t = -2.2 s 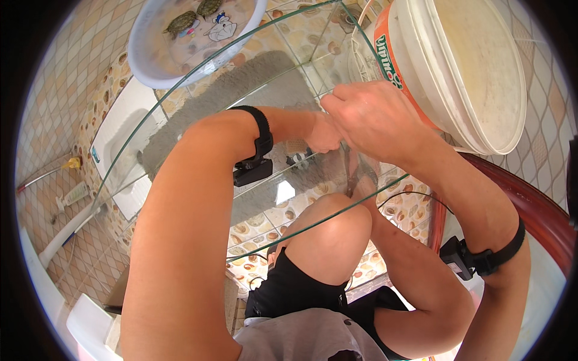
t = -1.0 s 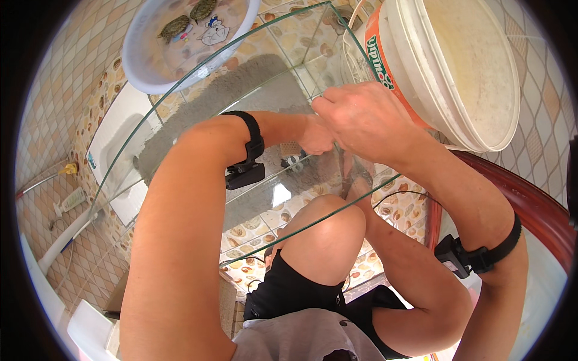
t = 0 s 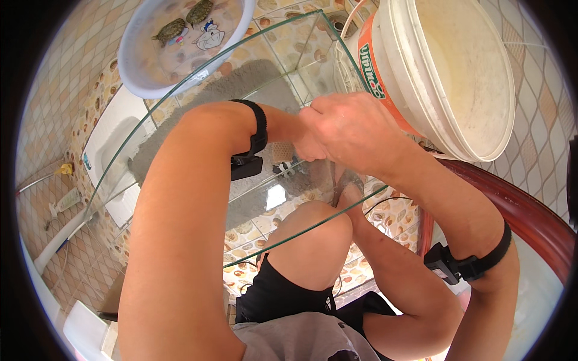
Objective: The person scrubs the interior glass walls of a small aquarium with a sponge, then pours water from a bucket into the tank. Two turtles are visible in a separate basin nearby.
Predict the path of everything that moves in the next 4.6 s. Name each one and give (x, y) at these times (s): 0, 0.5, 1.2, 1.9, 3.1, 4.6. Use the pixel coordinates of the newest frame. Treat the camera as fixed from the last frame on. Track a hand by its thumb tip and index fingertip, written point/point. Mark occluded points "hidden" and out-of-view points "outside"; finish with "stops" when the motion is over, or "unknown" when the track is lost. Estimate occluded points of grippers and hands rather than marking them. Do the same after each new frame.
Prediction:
brown mesh scrubbing sponge: (283, 153) (283, 153) (283, 153) (283, 153) (283, 153) (181, 173)
left hand: (316, 158)/(322, 155) (315, 155)/(325, 153) (293, 104)/(298, 78) (302, 95)/(302, 91) (295, 110)/(298, 85) (189, 167)/(177, 162)

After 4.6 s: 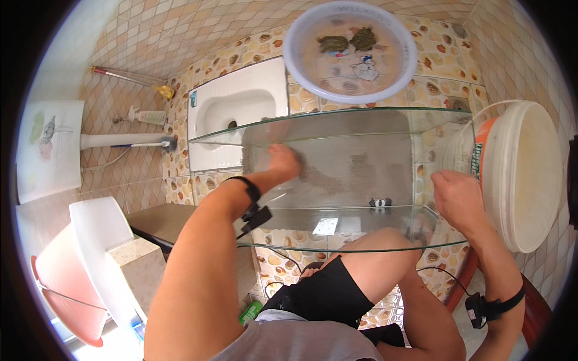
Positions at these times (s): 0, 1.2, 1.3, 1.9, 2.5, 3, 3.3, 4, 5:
brown mesh scrubbing sponge: (295, 162) (382, 172) (384, 173) (398, 178) stops
left hand: (294, 162)/(284, 151) (388, 166)/(391, 149) (406, 165)/(410, 145) (404, 171)/(416, 158) (404, 156)/(415, 145) (416, 148)/(423, 141) (416, 151)/(422, 144) (415, 150)/(419, 134) (419, 163)/(413, 162)

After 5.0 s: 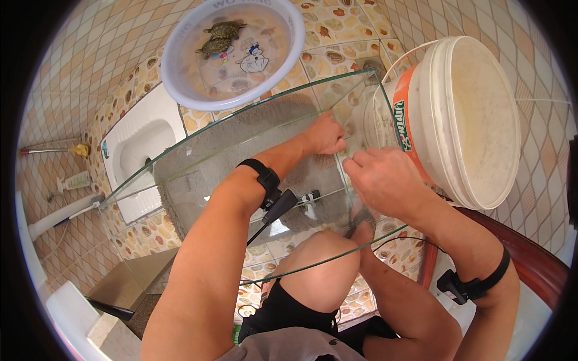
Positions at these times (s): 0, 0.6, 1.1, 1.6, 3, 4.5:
left hand: (339, 141)/(332, 142) (315, 149)/(317, 140) (330, 151)/(324, 147) (335, 151)/(328, 146) (340, 131)/(333, 135) (320, 149)/(316, 146)

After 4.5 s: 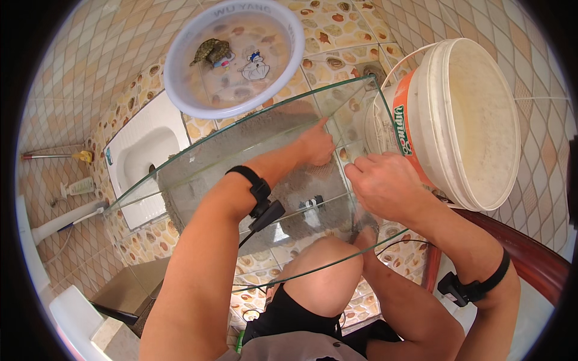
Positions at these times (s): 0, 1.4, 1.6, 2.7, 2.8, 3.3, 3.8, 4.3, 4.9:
left hand: (322, 155)/(318, 152) (341, 151)/(332, 149) (339, 149)/(330, 148) (316, 154)/(320, 148) (315, 155)/(319, 148) (333, 153)/(324, 149) (339, 122)/(338, 136) (330, 120)/(333, 134) (334, 122)/(337, 124)

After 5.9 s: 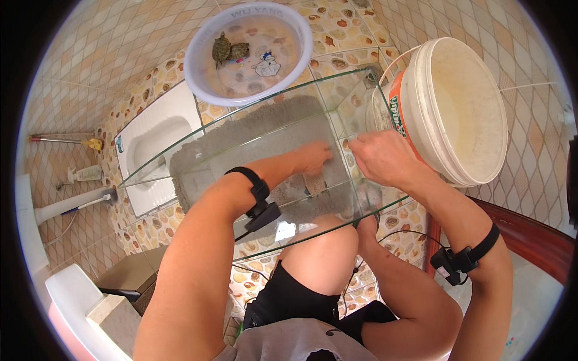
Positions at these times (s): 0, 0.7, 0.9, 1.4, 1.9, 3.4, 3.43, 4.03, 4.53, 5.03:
brown mesh scrubbing sponge: (314, 171) (301, 170) (255, 177) (256, 176) (292, 151) (267, 186) (268, 187) (279, 170) (280, 151) hidden
left hand: (322, 173)/(330, 160) (305, 189)/(324, 189) (238, 198)/(261, 199) (226, 201)/(248, 196) (295, 167)/(315, 156) (252, 184)/(274, 185) (253, 184)/(274, 185) (264, 191)/(268, 189) (267, 177)/(269, 173) (283, 184)/(273, 169)
right hand: (361, 155)/(361, 152) (363, 158)/(366, 154) (361, 157)/(363, 155) (359, 158)/(363, 154) (361, 157)/(363, 155) (355, 118)/(353, 119) (358, 118)/(358, 119) (350, 149)/(352, 151) (348, 154)/(345, 152) (367, 152)/(355, 148)

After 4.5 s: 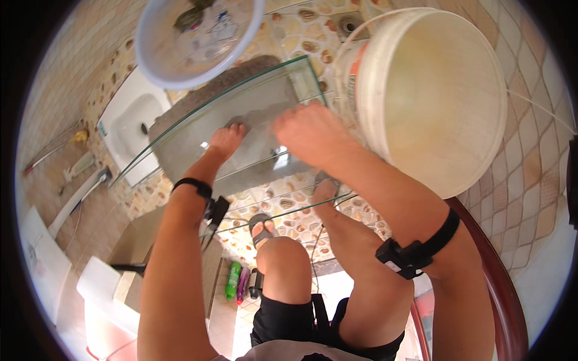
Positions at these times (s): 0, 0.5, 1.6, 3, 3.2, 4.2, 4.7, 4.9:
white plastic bucket with orange label: (426, 101) (426, 101) (417, 105) (391, 191) (387, 190) (351, 193) (360, 189) (364, 188)
left hand: (238, 137)/(239, 132) (231, 173)/(222, 158) (148, 99)/(159, 100) (233, 162)/(241, 150) (250, 139)/(254, 129) (271, 136)/(273, 124) (244, 140)/(247, 129) (246, 139)/(247, 127)
right hand: (298, 135)/(296, 131) (300, 156)/(289, 148) (418, 176)/(410, 173) (438, 332)/(486, 295) (409, 350)/(482, 309) outside outside/(426, 356) outside/(430, 352)

